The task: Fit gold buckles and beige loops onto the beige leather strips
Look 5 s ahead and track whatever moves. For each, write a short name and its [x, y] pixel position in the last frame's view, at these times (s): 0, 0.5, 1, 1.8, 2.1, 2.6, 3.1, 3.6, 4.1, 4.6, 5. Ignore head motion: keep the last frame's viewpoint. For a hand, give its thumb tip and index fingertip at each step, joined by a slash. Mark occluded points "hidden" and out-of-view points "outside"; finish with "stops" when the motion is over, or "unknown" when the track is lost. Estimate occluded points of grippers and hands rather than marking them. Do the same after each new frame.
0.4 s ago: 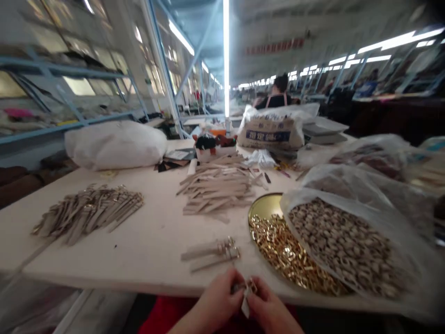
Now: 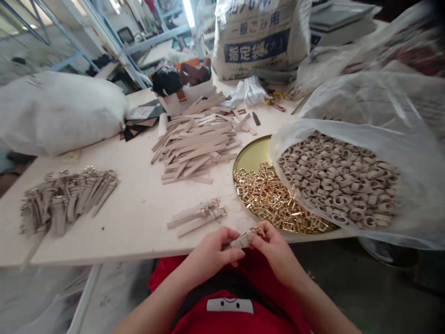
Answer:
beige leather strap with gold buckle: [240, 241] [244, 247] [203, 246] [133, 209] hidden hidden hidden hidden hidden hidden hidden
small bunch of buckled beige straps: [198, 217] [198, 217] [198, 217] [137, 205] [90, 201] hidden hidden hidden hidden hidden hidden
beige leather strip: hidden hidden hidden hidden hidden hidden [169, 161] [179, 180] [212, 256] [207, 265] [209, 259]
small beige loop: [244, 240] [246, 246] [207, 247] hidden hidden hidden hidden hidden hidden hidden hidden
small beige loop: hidden hidden hidden hidden hidden hidden hidden hidden [257, 201] [229, 229] [232, 232]
left hand: [244, 251]/[243, 245] [244, 252]/[243, 251] [203, 250]/[209, 236] [126, 211]/[131, 197] [113, 193]/[104, 185] [180, 161]/[180, 160] [171, 159]/[174, 159] [168, 171]/[159, 162] [231, 235]/[230, 230] [223, 238]/[219, 241] [221, 252]/[227, 243]
right hand: [249, 235]/[254, 235] [251, 243]/[252, 237] [208, 241]/[211, 237] [207, 226]/[207, 211] [204, 230]/[202, 217] [202, 229]/[198, 219] [266, 205]/[261, 196] [312, 162]/[319, 163] [256, 203]/[257, 201] [230, 228]/[236, 228] [227, 241]/[230, 231]

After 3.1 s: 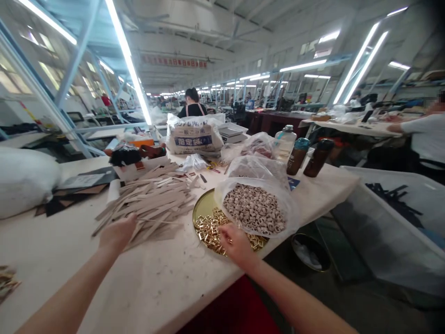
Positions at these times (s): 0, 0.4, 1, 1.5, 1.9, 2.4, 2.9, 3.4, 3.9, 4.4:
beige leather strip: [132, 224] [155, 230] [189, 298] [184, 320] [185, 315] [179, 290] [181, 302] [177, 303] [177, 308] [183, 315]
small beige loop: hidden hidden [216, 234] [200, 266] [203, 270] [186, 274] [189, 280] hidden hidden hidden
gold buckle: hidden hidden hidden hidden hidden hidden [209, 230] [195, 267] [187, 288] [189, 301]
left hand: [136, 221]/[137, 221] [147, 223]/[137, 218] [202, 265]/[201, 264] [196, 276]/[193, 285] [196, 295]/[201, 288] [187, 271]/[190, 280] [190, 278]/[196, 284] [187, 290]/[189, 302] [188, 284]/[188, 298] [192, 292]/[192, 309]
right hand: [223, 236]/[219, 231] [243, 202]/[246, 202] [216, 235]/[217, 236] [201, 262]/[205, 264] [200, 280]/[201, 272] [213, 231]/[216, 233] [209, 235]/[207, 232] [195, 266]/[198, 261] [192, 276]/[194, 282] [191, 301]/[191, 293]

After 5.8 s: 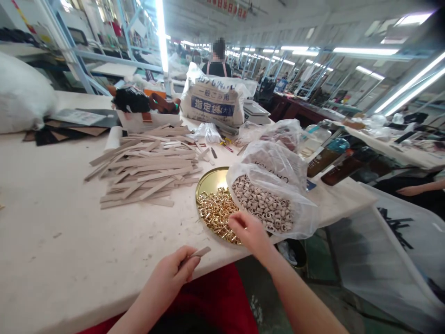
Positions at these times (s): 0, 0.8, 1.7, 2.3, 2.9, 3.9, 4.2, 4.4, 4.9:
beige leather strip: [184, 263] [181, 281] [181, 277] [176, 284] [179, 298] [183, 285] [182, 292] [178, 266] [154, 244]
small beige loop: hidden hidden hidden [182, 279] [188, 289] [191, 278] hidden hidden hidden
gold buckle: hidden hidden [195, 260] [191, 277] [206, 267] [208, 266] [207, 270] [196, 254] [181, 234]
small beige loop: hidden [212, 245] [201, 258] [199, 275] [196, 280] [197, 274] [197, 281] [189, 266] [176, 238]
left hand: [199, 257]/[197, 262] [204, 251]/[199, 262] [197, 265]/[194, 279] [191, 275]/[190, 263] [196, 295]/[192, 284] [197, 278]/[197, 280] [197, 281]/[196, 282] [185, 260]/[183, 264] [154, 196]/[151, 195]
right hand: [233, 221]/[231, 222] [212, 242]/[208, 244] [199, 258]/[195, 263] [207, 260]/[202, 271] [200, 271]/[207, 274] [200, 263]/[204, 264] [196, 270]/[200, 271] [185, 253]/[188, 253] [188, 243]/[183, 237]

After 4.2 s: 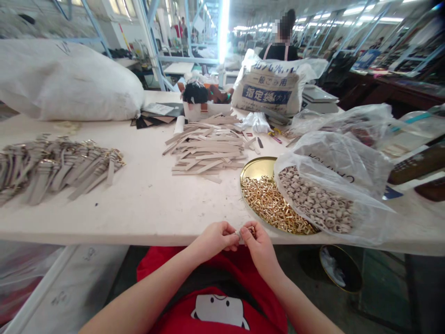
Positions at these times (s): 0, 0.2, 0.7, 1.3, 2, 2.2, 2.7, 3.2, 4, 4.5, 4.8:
beige leather strip: [232, 238] [227, 222] [209, 204] [205, 205] stops
beige leather strip: hidden hidden [207, 168] [224, 242] [227, 253] [227, 247] [225, 236] [223, 248] [224, 256] [224, 249] [224, 241]
gold buckle: [251, 231] [241, 218] [228, 203] stops
small beige loop: [241, 237] [235, 226] [223, 205] stops
small beige loop: hidden hidden hidden hidden hidden [296, 188] [250, 209] [250, 220] [255, 223] [251, 221] [246, 221]
left hand: [242, 236]/[239, 239] [232, 221]/[229, 225] [208, 170]/[206, 169] [240, 210]/[239, 206] [247, 228]/[252, 221] [246, 222]/[251, 216] [243, 219]/[249, 218] [244, 231]/[243, 238] [242, 237]/[247, 239] [242, 232]/[247, 233] [240, 229]/[241, 237]
right hand: [242, 228]/[243, 232] [233, 215]/[234, 217] [233, 211]/[229, 205] [307, 186]/[309, 188] [307, 190]/[308, 193] [295, 189]/[300, 191] [252, 208]/[247, 204] [251, 221]/[248, 216] [259, 218]/[254, 214] [254, 216]/[253, 219] [247, 220]/[245, 217]

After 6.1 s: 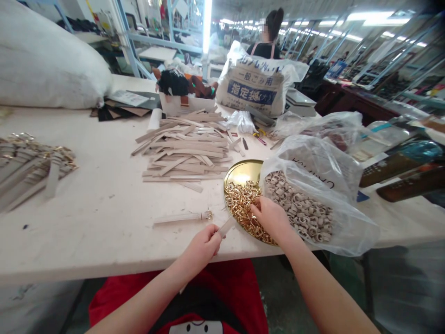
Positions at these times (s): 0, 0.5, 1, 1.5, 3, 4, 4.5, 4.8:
beige leather strip: [209, 246] [209, 243] [204, 253] [207, 256] [211, 261] [214, 257] [220, 233] [220, 233]
small beige loop: [222, 233] [216, 228] [211, 247] hidden hidden hidden hidden hidden
gold buckle: [251, 207] [245, 213] [227, 246] [230, 236] [221, 253] [218, 252] hidden hidden
left hand: [221, 233]/[221, 241] [227, 231]/[224, 230] [225, 253]/[223, 255] [218, 249]/[215, 261] [223, 260]/[221, 265] [226, 259]/[214, 265] [236, 234]/[232, 240] [236, 230]/[230, 238]
right hand: [253, 206]/[255, 207] [244, 213]/[243, 218] [227, 251]/[229, 257] [235, 235]/[234, 234] [224, 256]/[224, 254] [225, 255]/[228, 258] [275, 202]/[271, 202] [281, 192]/[280, 195]

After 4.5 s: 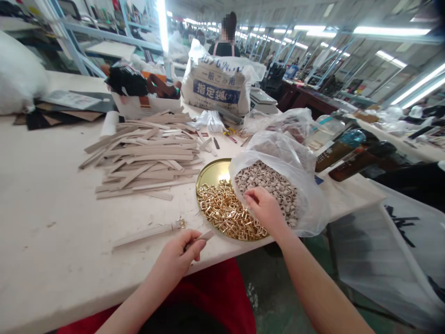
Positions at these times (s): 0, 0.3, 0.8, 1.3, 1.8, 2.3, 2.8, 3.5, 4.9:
beige leather strip: [189, 246] [188, 247] [173, 259] [177, 282] [175, 269] [181, 274] [181, 288] [185, 281] [176, 294]
small beige loop: hidden hidden hidden hidden hidden [187, 271] [187, 283] [191, 277] [187, 284]
gold buckle: hidden hidden hidden hidden [184, 266] [193, 266] [206, 270] [210, 263] [203, 270]
small beige loop: hidden [252, 189] [202, 241] [196, 268] [190, 271] [196, 276] [194, 279] [196, 276] [192, 280]
left hand: [206, 244]/[204, 250] [205, 240]/[201, 249] [192, 251]/[192, 258] [190, 280]/[193, 283] [186, 272]/[181, 261] [191, 273]/[186, 271] [192, 294]/[185, 289] [190, 284]/[191, 281] [189, 287]/[186, 307]
right hand: [244, 201]/[241, 202] [250, 190]/[250, 193] [206, 242]/[207, 246] [197, 271]/[196, 262] [202, 256]/[195, 265] [194, 273]/[191, 275] [196, 273]/[204, 268] [199, 263]/[200, 258] [196, 271]/[196, 265]

